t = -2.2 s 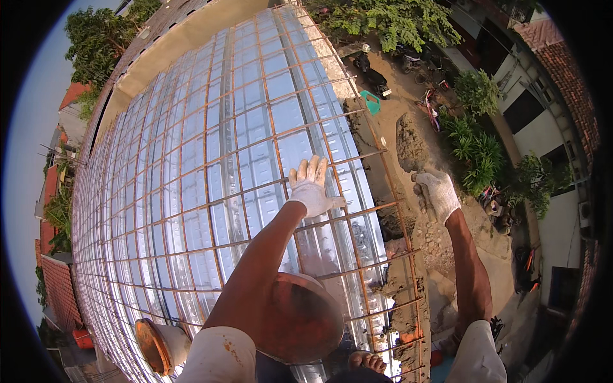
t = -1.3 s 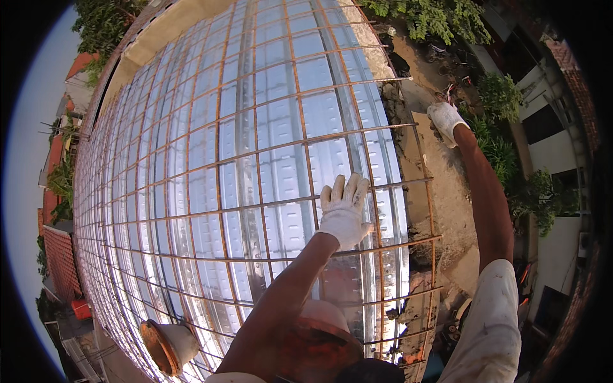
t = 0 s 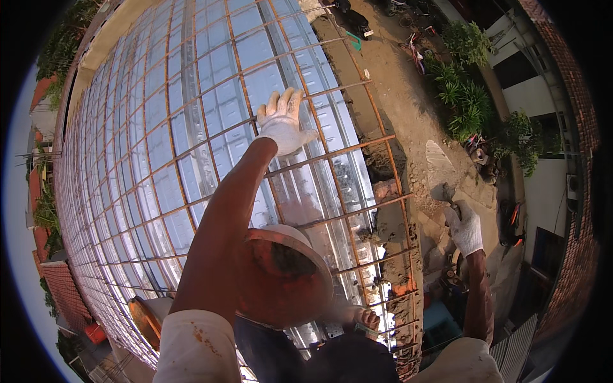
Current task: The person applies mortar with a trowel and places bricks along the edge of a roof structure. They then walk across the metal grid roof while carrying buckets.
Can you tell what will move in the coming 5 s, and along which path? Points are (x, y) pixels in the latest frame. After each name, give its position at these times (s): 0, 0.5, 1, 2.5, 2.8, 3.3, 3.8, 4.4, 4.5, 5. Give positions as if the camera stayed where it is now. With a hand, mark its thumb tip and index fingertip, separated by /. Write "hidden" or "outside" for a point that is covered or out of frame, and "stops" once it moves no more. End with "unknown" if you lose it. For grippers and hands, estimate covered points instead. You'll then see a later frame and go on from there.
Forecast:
metal mortar trowel: (441, 177) (418, 259) (337, 255) (358, 279) (436, 202) (430, 154) (391, 145) (403, 163) (423, 170) (394, 246)
orange bucket: (281, 278) (281, 278) (329, 293) (301, 270) (307, 271) (307, 272) (299, 269) (302, 272) (306, 269) (272, 282)
left hand: (313, 133)/(297, 90) (190, 221)/(208, 216) (309, 296)/(303, 273) (245, 287)/(241, 269) (249, 285)/(245, 268) (252, 287)/(247, 270) (239, 281)/(236, 266) (247, 282)/(244, 267) (250, 281)/(247, 267) (215, 301)/(210, 288)
right hand: (447, 210)/(450, 209) (407, 309)/(408, 298) (376, 272)/(373, 265) (385, 322)/(384, 312) (436, 243)/(433, 245) (438, 175)/(442, 174) (417, 149)/(423, 144) (425, 169)/(432, 170) (442, 179)/(448, 183) (394, 284)/(391, 277)

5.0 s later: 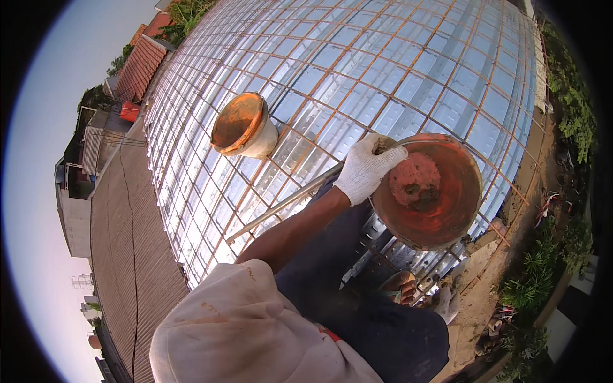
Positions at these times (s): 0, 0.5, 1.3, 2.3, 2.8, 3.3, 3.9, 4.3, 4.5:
metal mortar trowel: (476, 263) (467, 251) (438, 234) (382, 266) hidden hidden hidden hidden hidden
orange bucket: (425, 191) (227, 113) (233, 127) (146, 290) (163, 322) (152, 321) (143, 321) (166, 322) (166, 319)
white bucket with orange rim: (245, 127) (245, 127) (254, 139) (132, 314) (157, 333) (144, 324) (139, 304) (163, 299) (162, 301)
left hand: (402, 152)/(392, 146) (200, 133)/(206, 135) (233, 137)/(242, 137) (141, 300)/(150, 305) (157, 327)/(174, 334) (148, 330)/(160, 335) (137, 335)/(149, 337) (161, 337)/(173, 338) (160, 328)/(174, 333)
right hand: (451, 290)/(449, 285) (444, 272)/(445, 270) (428, 303)/(437, 298) (429, 324)/(438, 303) (172, 96)/(197, 99) (166, 96)/(183, 97) (145, 75)/(151, 77) (134, 114)/(140, 119) (123, 126)/(131, 131)

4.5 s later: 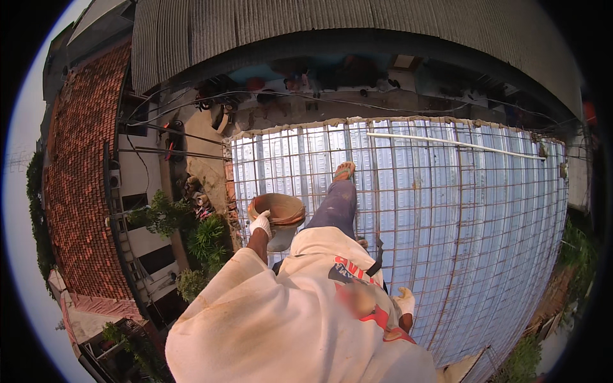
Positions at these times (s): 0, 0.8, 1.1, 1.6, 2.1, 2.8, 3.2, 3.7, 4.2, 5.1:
orange bucket: (277, 209) (303, 145) (300, 154) (335, 132) (408, 131) (488, 145) (538, 162) (523, 158) (547, 172) (575, 182)
white bucket with orange rim: (281, 235) (301, 168) (293, 177) (322, 155) (388, 146) (477, 148) (529, 163) (519, 163) (544, 178) (572, 184)
left hand: (268, 210)/(265, 214) (292, 150)/(288, 156) (292, 157)/(287, 161) (325, 132)/(320, 135) (397, 122)/(391, 125) (488, 137)/(485, 137) (535, 154)/(532, 154) (526, 149)/(522, 150) (549, 163)/(546, 167) (575, 179)/(574, 181)
right hand: (393, 298)/(400, 287) (387, 294)/(388, 290) (382, 288)/(383, 285) (400, 264)/(400, 261) (416, 278)/(416, 277) (462, 272)/(459, 271) (487, 262)/(483, 262) (508, 264)/(505, 264) (559, 249)/(558, 249) (544, 245)/(542, 243)

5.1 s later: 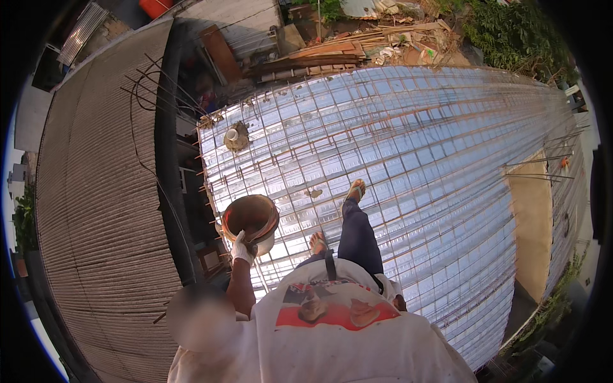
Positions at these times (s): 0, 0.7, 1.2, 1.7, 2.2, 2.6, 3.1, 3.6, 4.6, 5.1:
orange bucket: (250, 218) (291, 152) (289, 76) (269, 23) (254, 60) (249, 60) (275, 32) (281, 34) outside outside
white bucket with orange rim: (261, 241) (295, 183) (293, 115) (273, 53) (256, 79) (247, 77) (270, 53) (268, 59) outside outside
left hand: (245, 227)/(250, 229) (265, 188)/(270, 191) (271, 128)/(276, 131) (259, 80)/(262, 84) (234, 101)/(239, 104) (230, 95)/(234, 99) (247, 72)/(251, 77) (268, 71)/(263, 76) (301, 76)/(291, 83) (320, 44)/(319, 51)
right hand: (383, 282)/(380, 282) (426, 150)/(426, 150) (406, 101)/(406, 102) (389, 100)/(389, 102) (387, 85)/(388, 92) (396, 96)/(396, 100) (390, 96)/(389, 100) (387, 111)/(387, 112) (385, 94)/(388, 100) (388, 81)/(389, 86)

